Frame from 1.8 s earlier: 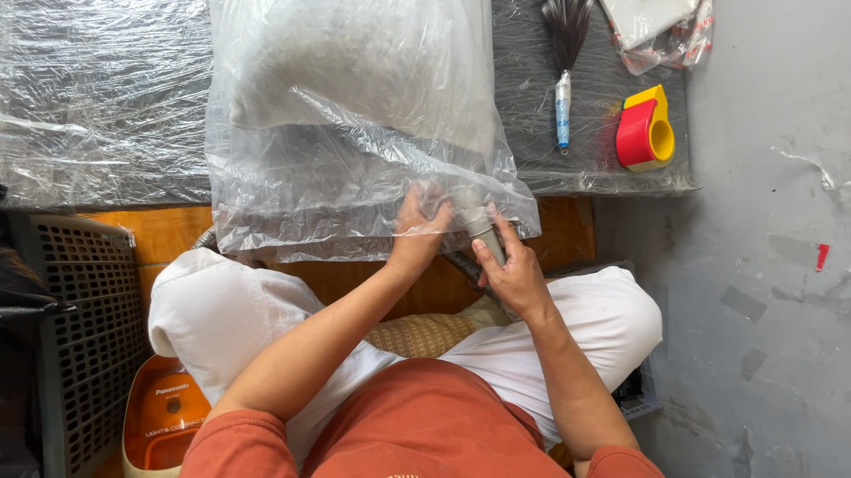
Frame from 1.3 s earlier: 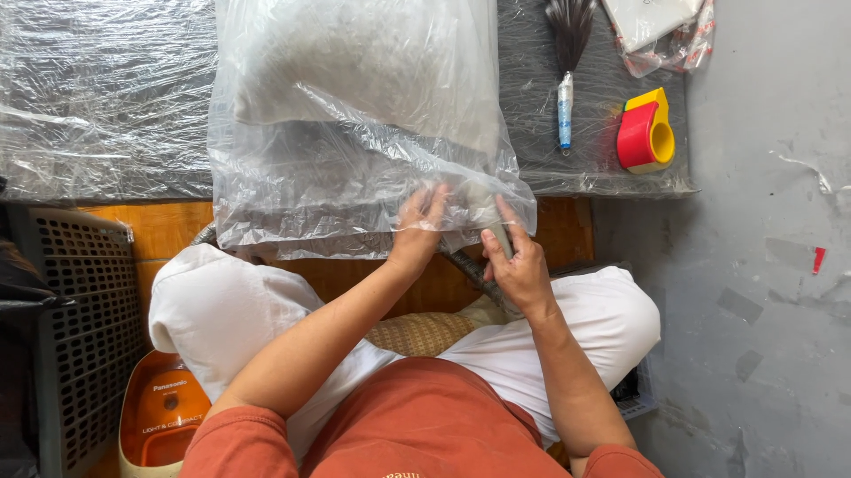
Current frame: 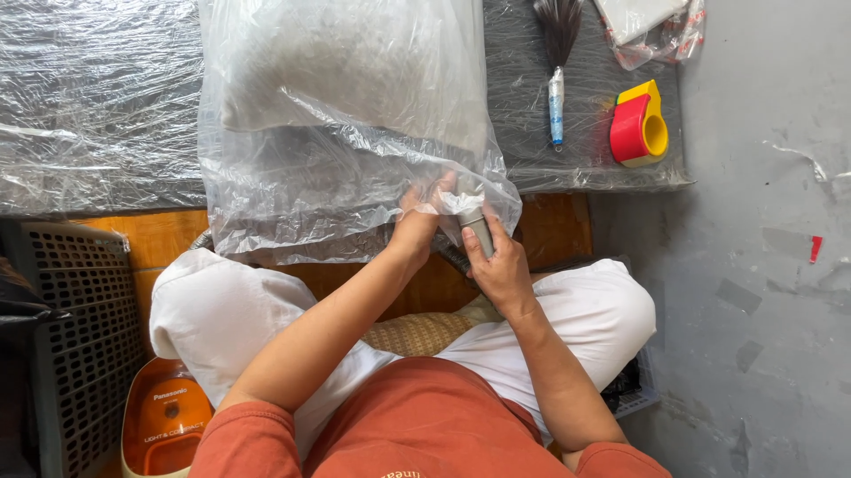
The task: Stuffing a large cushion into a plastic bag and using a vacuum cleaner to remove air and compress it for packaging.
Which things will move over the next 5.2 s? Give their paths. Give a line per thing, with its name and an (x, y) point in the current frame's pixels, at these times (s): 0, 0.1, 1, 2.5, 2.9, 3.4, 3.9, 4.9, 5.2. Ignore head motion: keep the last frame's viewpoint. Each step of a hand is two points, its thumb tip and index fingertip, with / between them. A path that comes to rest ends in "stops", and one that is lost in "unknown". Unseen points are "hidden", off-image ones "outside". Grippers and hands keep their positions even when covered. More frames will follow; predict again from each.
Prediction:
clear plastic bag with white cushion: (351, 122) (353, 121) (357, 104) (356, 100) (353, 104) (353, 106) (346, 102) (348, 106) (350, 108)
grey vacuum hose with nozzle: (475, 228) (476, 227) (481, 208) (476, 207) (475, 209) (467, 208) (456, 208) (478, 248) (480, 250)
left hand: (464, 175)/(447, 179) (470, 175)/(453, 179) (483, 172)/(446, 176) (457, 181)/(456, 178) (456, 180)/(454, 178) (467, 177)/(447, 178) (458, 171)/(454, 183) (458, 208)/(432, 176) (367, 199)/(377, 202)
right hand: (464, 234)/(479, 209) (465, 232)/(480, 209) (464, 206)/(483, 184) (458, 202)/(478, 187) (458, 201)/(479, 188) (476, 207)/(509, 183) (490, 237)/(473, 225) (446, 158)/(449, 169) (444, 163)/(447, 168)

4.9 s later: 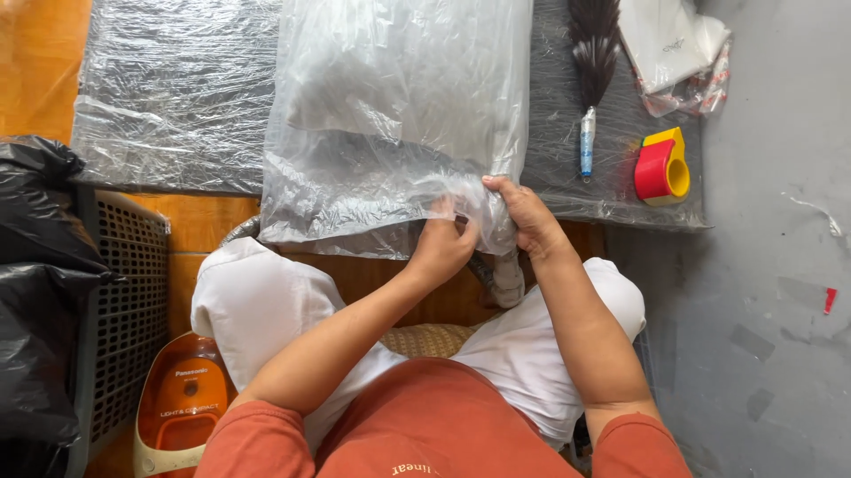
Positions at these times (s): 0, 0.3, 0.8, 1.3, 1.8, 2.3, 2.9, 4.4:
clear plastic bag with white cushion: (399, 122) (403, 124) (403, 130) (412, 121) (405, 119) (397, 128) (400, 128) (424, 83)
grey vacuum hose with nozzle: (505, 266) (507, 268) (504, 273) (508, 274) (508, 275) (503, 274) (503, 275) (485, 269)
left hand: (490, 225)/(468, 193) (409, 207)/(416, 212) (390, 251)/(387, 220) (359, 153)/(376, 144) (356, 160)/(327, 141) (308, 142)/(276, 107) (436, 259)/(432, 207) (387, 174)/(371, 181)
right hand: (484, 178)/(484, 189) (482, 182)/(483, 188) (485, 183)/(485, 188) (488, 183)/(487, 189) (488, 186)/(486, 191) (486, 188)/(484, 193) (485, 187)/(484, 187) (462, 194)/(468, 185)

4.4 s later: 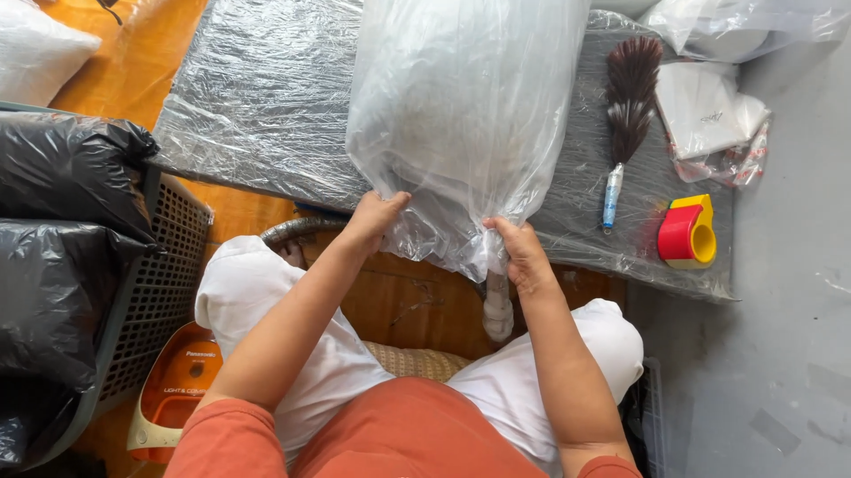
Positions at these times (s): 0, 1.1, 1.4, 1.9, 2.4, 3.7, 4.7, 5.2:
clear plastic bag with white cushion: (463, 119) (470, 104) (469, 101) (472, 100) (469, 103) (466, 122) (472, 90) (466, 96)
grey vacuum hose with nozzle: (497, 299) (485, 296) (474, 298) (476, 297) (475, 297) (473, 296) (459, 303) (457, 307)
left hand: (418, 194)/(402, 200) (460, 201)/(450, 205) (448, 207)/(424, 200) (459, 231)/(444, 207) (449, 246)/(446, 232) (428, 158)/(383, 145) (479, 286)/(464, 258) (486, 299)/(477, 281)
right hand: (485, 223)/(492, 217) (470, 221)/(476, 211) (466, 211)/(472, 209) (462, 218)/(466, 213) (443, 216)/(458, 199) (428, 224)/(440, 205) (445, 199)/(454, 217) (456, 204)/(470, 218)

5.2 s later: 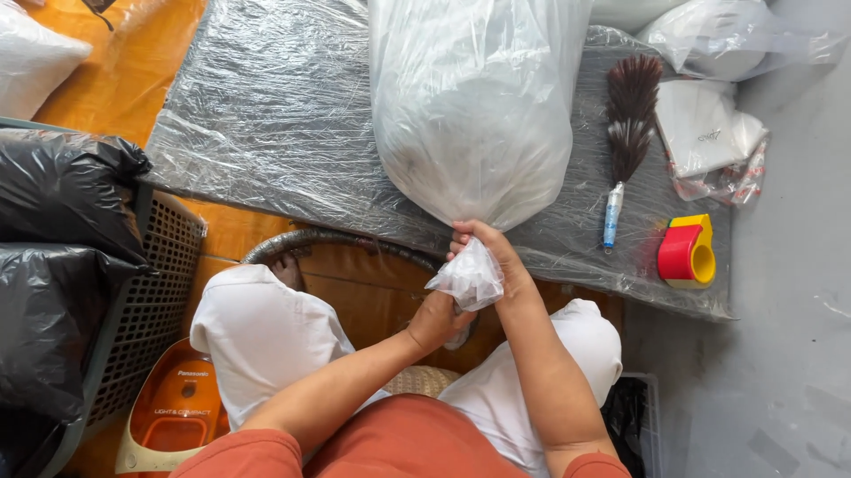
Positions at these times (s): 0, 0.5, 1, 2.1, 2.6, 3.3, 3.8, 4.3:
clear plastic bag with white cushion: (473, 113) (472, 138) (443, 180) (470, 113) (485, 137) (494, 163) (493, 170) (497, 144)
grey vacuum hose with nozzle: (459, 325) (462, 326) (459, 325) (462, 350) (477, 362) (489, 354) (490, 351) (497, 347)
left hand: (488, 317)/(479, 298) (421, 342)/(412, 317) (160, 445)/(133, 459) (212, 426)/(198, 449) (408, 174)/(359, 146) (455, 144)/(397, 124) (495, 184)/(471, 119) (496, 184)/(470, 122)
right hand: (460, 220)/(474, 236) (457, 228)/(473, 244) (466, 231)/(472, 237) (452, 263)/(455, 269) (452, 274)/(451, 277) (454, 281)/(461, 291) (455, 282)/(452, 283) (452, 277)/(457, 279)

